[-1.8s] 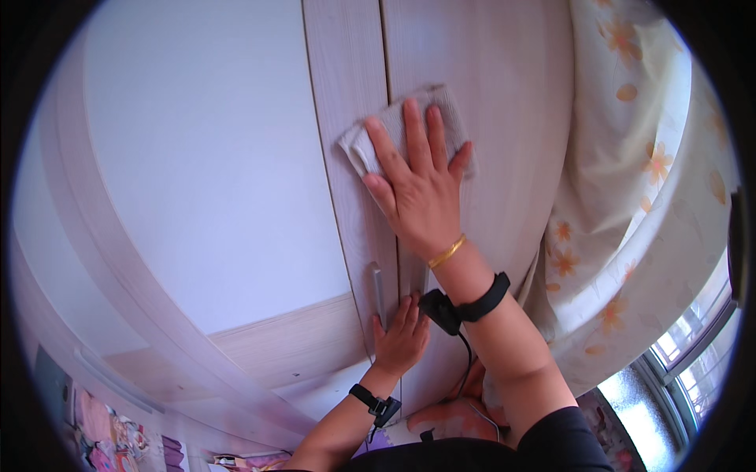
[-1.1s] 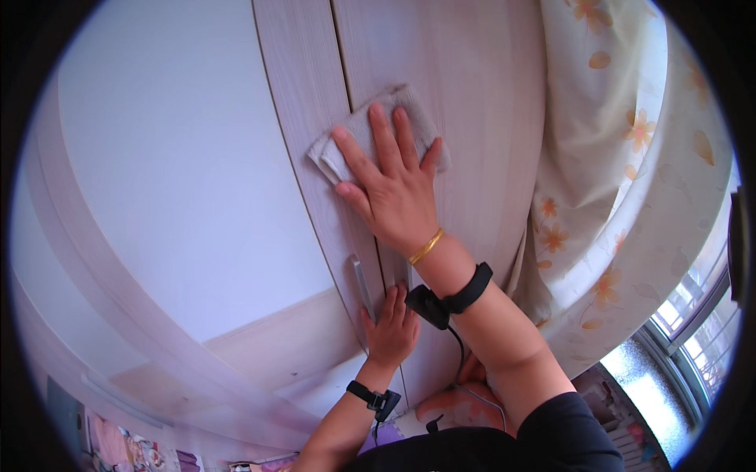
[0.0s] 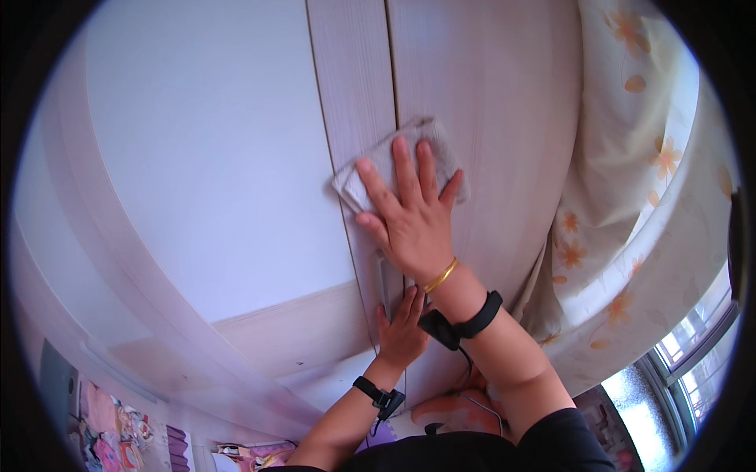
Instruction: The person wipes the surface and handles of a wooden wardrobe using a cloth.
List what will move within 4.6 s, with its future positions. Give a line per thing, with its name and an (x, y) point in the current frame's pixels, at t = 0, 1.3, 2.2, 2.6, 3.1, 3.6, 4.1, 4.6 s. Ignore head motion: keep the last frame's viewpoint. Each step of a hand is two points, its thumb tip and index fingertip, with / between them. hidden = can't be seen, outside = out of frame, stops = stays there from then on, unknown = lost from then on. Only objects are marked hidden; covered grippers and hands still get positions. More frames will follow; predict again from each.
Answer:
light gray cloth: (399, 172) (350, 163) (347, 177) (367, 186) (390, 196) (427, 213) (426, 225) (453, 218)
left hand: (430, 317)/(428, 305) (413, 330)/(422, 308) (351, 324)/(339, 297) (359, 331)/(352, 303) (368, 334)/(361, 306) (375, 341)/(370, 313) unknown
right hand: (361, 208)/(363, 159) (311, 210)/(306, 159) (314, 221)/(297, 173) unknown

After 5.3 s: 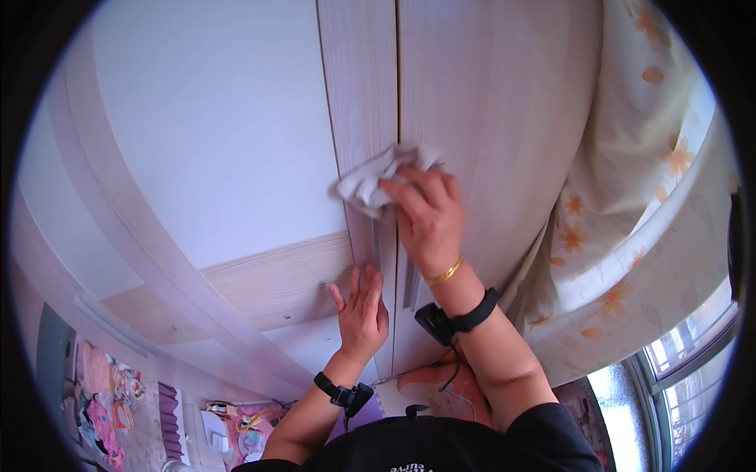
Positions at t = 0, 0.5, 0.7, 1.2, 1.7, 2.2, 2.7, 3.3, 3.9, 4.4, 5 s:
light gray cloth: (390, 179) (385, 191) (403, 185) (413, 189) (389, 186) (330, 210) (288, 203) (300, 207) (294, 201) (280, 198) (293, 238)
right hand: (406, 196)/(395, 179) (393, 208)/(382, 197) (411, 201)/(398, 191) (424, 204)/(411, 194) (421, 195)/(413, 180) (334, 215)/(320, 202) (304, 245)/(299, 178) (354, 234)/(348, 185) (347, 250)/(347, 208) (346, 262)/(343, 225) (344, 277)/(363, 234)

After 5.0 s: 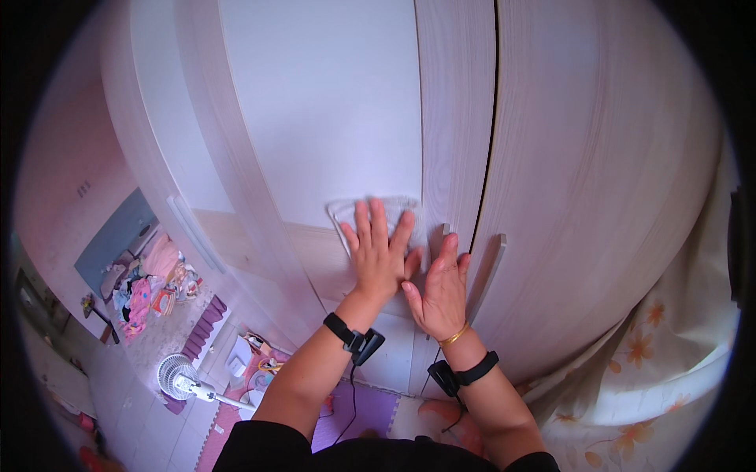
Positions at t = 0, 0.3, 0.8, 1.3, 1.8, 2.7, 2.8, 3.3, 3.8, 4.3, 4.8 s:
light gray cloth: (373, 231) (391, 211) (389, 190) (361, 188) (345, 184) (318, 147) (317, 147) (298, 164) (287, 175) (281, 172) (287, 217)
left hand: (419, 233)/(407, 193) (436, 225)/(424, 183) (436, 218)/(426, 172) (411, 209)/(396, 165) (395, 202)/(372, 157) (367, 161)/(346, 116) (366, 152)/(345, 107) (336, 166)/(322, 121) (323, 176)/(308, 136) (320, 176)/(302, 137) (322, 223)/(299, 191)
right hand: (406, 285)/(433, 255) (408, 293)/(447, 256) (411, 311)/(437, 274) (413, 322)/(432, 288) (404, 329)/(418, 296) unknown

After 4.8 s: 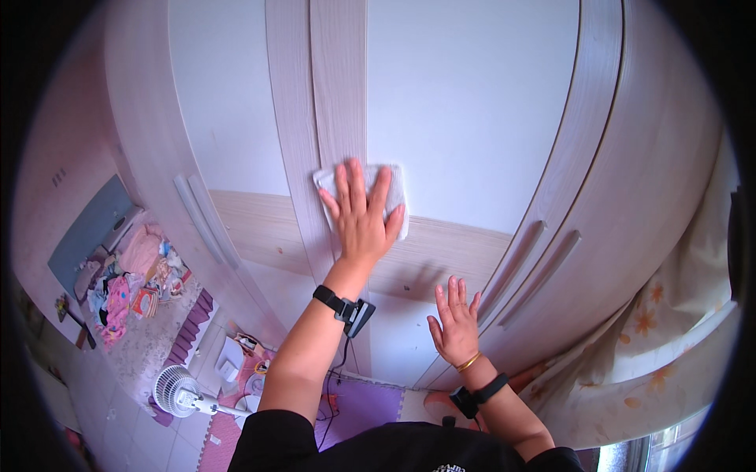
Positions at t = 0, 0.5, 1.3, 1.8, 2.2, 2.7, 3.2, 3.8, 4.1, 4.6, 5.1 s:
light gray cloth: (361, 202) (367, 232) (401, 208) (404, 244) (416, 248) (435, 244) (461, 235) (484, 238) (493, 218) (490, 213) (471, 216)
left hand: (400, 211)/(382, 174) (406, 239)/(387, 205) (435, 226)/(425, 189) (438, 254)/(436, 223) (450, 250)/(446, 219) (469, 249)/(466, 217) (494, 240)/(494, 207) (512, 247)/(519, 217) (523, 227)/(527, 193) (519, 225)/(529, 193) (501, 228)/(512, 197)

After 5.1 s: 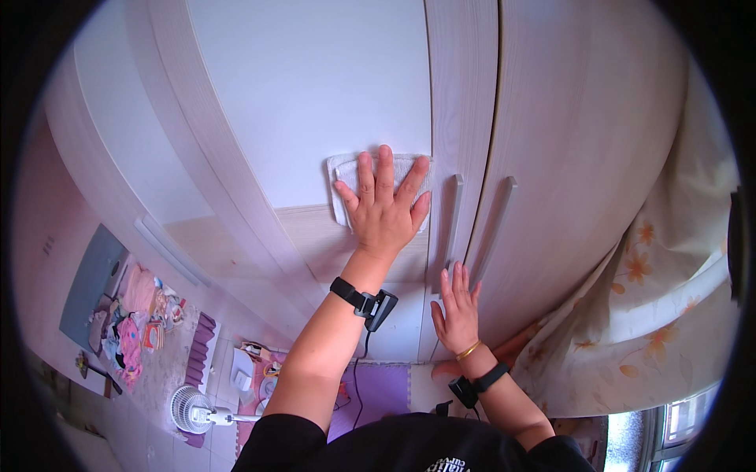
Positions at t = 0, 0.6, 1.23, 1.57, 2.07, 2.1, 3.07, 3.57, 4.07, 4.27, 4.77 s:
light gray cloth: (379, 191) (353, 209) (336, 225) (322, 221) (310, 217) (311, 219) (295, 250) (311, 253) (329, 248) (339, 239) (370, 216)
left hand: (422, 195)/(419, 159) (394, 212)/(384, 179) (374, 220)/(362, 189) (360, 212)/(346, 181) (348, 208)/(329, 177) (348, 210)/(330, 180) (327, 241)/(309, 215) (343, 248)/(326, 223) (364, 247)/(352, 220) unknown

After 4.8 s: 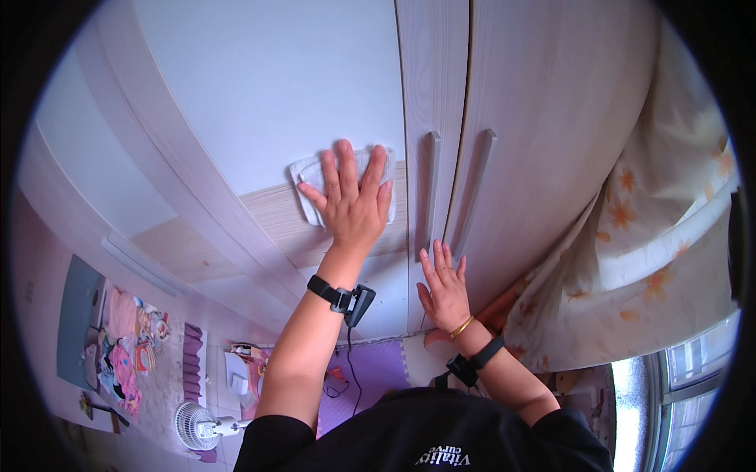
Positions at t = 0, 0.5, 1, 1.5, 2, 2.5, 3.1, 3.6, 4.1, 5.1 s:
light gray cloth: (343, 186) (367, 164) (374, 166) (393, 160) (400, 169) (412, 187) (416, 157) (419, 212) (414, 219) (417, 211)
left hand: (382, 188)/(371, 154) (411, 164)/(404, 128) (415, 165)/(409, 127) (428, 157)/(416, 116) (440, 163)/(428, 127) (434, 197)/(437, 169) (451, 157)/(435, 126) (450, 215)/(444, 193) (438, 219)/(434, 198) (426, 213)/(431, 188)
right hand: (424, 285)/(423, 251) (435, 280)/(437, 246) (441, 280)/(444, 245) (442, 281)/(445, 246) (442, 282)/(445, 248) (451, 280)/(455, 245) (454, 280)/(458, 246) (447, 281)/(449, 247) (452, 280)/(453, 246) (453, 287)/(454, 251)

